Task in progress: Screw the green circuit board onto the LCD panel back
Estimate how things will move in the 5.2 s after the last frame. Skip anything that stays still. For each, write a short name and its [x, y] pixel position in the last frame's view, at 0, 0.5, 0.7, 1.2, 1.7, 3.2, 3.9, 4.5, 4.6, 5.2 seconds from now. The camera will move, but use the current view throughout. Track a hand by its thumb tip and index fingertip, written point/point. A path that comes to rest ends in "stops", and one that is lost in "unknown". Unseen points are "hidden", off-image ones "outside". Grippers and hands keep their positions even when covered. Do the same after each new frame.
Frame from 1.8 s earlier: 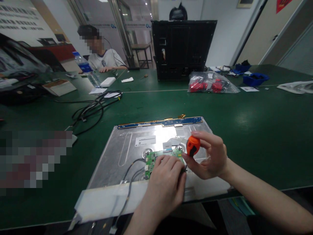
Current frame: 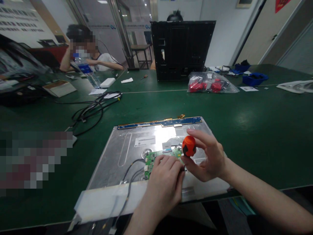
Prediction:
orange and black screwdriver: [189, 148] [191, 150] [191, 149] [193, 150] [192, 151] [191, 151] [191, 151] stops
right hand: [185, 157]/[186, 133] [187, 158]/[189, 134] [185, 157]/[187, 135] [185, 157]/[191, 137] [183, 161]/[187, 136] [189, 164]/[187, 138] [187, 162]/[187, 138] [186, 154]/[188, 138] [187, 159]/[186, 138] [186, 155]/[187, 138]

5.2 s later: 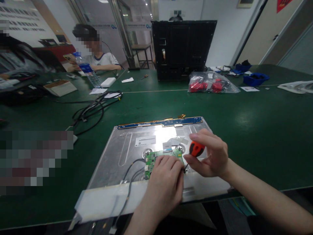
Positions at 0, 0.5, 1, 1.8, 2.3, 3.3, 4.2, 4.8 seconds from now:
right hand: [187, 155]/[188, 138] [193, 156]/[189, 135] [193, 158]/[188, 137] [192, 158]/[188, 137] [187, 159]/[186, 136] [192, 160]/[186, 136] [192, 157]/[188, 134] [192, 162]/[188, 138]

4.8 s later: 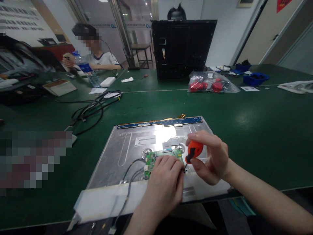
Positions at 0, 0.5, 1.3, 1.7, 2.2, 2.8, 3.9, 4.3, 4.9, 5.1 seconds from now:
right hand: [192, 162]/[188, 138] [186, 156]/[187, 138] [187, 160]/[184, 135] [192, 157]/[185, 133] [193, 160]/[186, 137] [188, 162]/[186, 139] [194, 162]/[187, 138] [189, 155]/[186, 134] [193, 159]/[186, 137] [191, 157]/[187, 136]

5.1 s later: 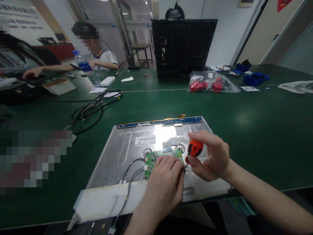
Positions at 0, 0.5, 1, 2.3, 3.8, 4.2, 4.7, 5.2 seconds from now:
right hand: [191, 157]/[188, 135] [194, 162]/[187, 139] [187, 155]/[187, 139] [192, 158]/[190, 136] [195, 162]/[186, 139] [192, 157]/[186, 138] [193, 163]/[186, 139] [189, 157]/[185, 138]

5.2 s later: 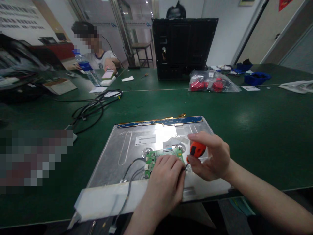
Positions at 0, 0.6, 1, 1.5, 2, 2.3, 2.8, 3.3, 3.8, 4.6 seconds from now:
right hand: [190, 156]/[186, 138] [193, 159]/[187, 138] [186, 159]/[186, 137] [194, 161]/[186, 138] [192, 166]/[187, 138] [194, 161]/[189, 138] [190, 162]/[186, 136] [192, 159]/[188, 136] [185, 158]/[186, 137] [187, 158]/[191, 136]

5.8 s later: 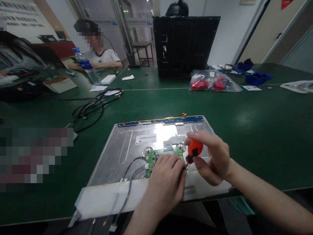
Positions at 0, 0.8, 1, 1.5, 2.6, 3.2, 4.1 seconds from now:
right hand: [195, 160]/[186, 136] [192, 161]/[186, 136] [195, 159]/[187, 135] [189, 155]/[186, 135] [183, 155]/[181, 131] [193, 158]/[189, 136] [192, 154]/[185, 133]

